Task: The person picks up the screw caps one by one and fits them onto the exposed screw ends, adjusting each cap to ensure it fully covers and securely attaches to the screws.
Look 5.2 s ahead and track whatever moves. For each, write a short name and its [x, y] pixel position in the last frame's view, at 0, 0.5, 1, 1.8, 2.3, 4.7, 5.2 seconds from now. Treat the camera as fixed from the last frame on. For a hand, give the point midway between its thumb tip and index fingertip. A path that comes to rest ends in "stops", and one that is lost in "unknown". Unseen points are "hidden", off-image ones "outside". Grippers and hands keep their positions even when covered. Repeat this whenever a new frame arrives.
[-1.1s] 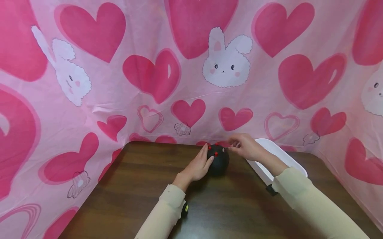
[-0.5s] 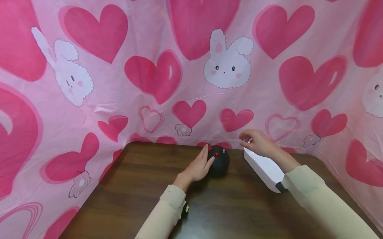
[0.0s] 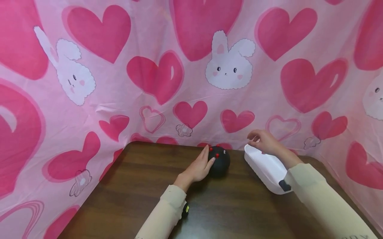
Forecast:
right hand: [249, 142] [255, 142] [258, 141] [261, 145] [265, 148] unknown

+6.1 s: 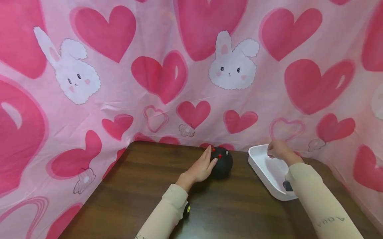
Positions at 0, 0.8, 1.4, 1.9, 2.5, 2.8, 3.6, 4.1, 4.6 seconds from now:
small red screw cap: [271, 157] [261, 148] [249, 144] [245, 145] [240, 146] [236, 148] [229, 150] stops
right hand: [270, 155] [261, 147] [249, 143] [246, 144] [240, 146] [237, 148] [229, 151] stops

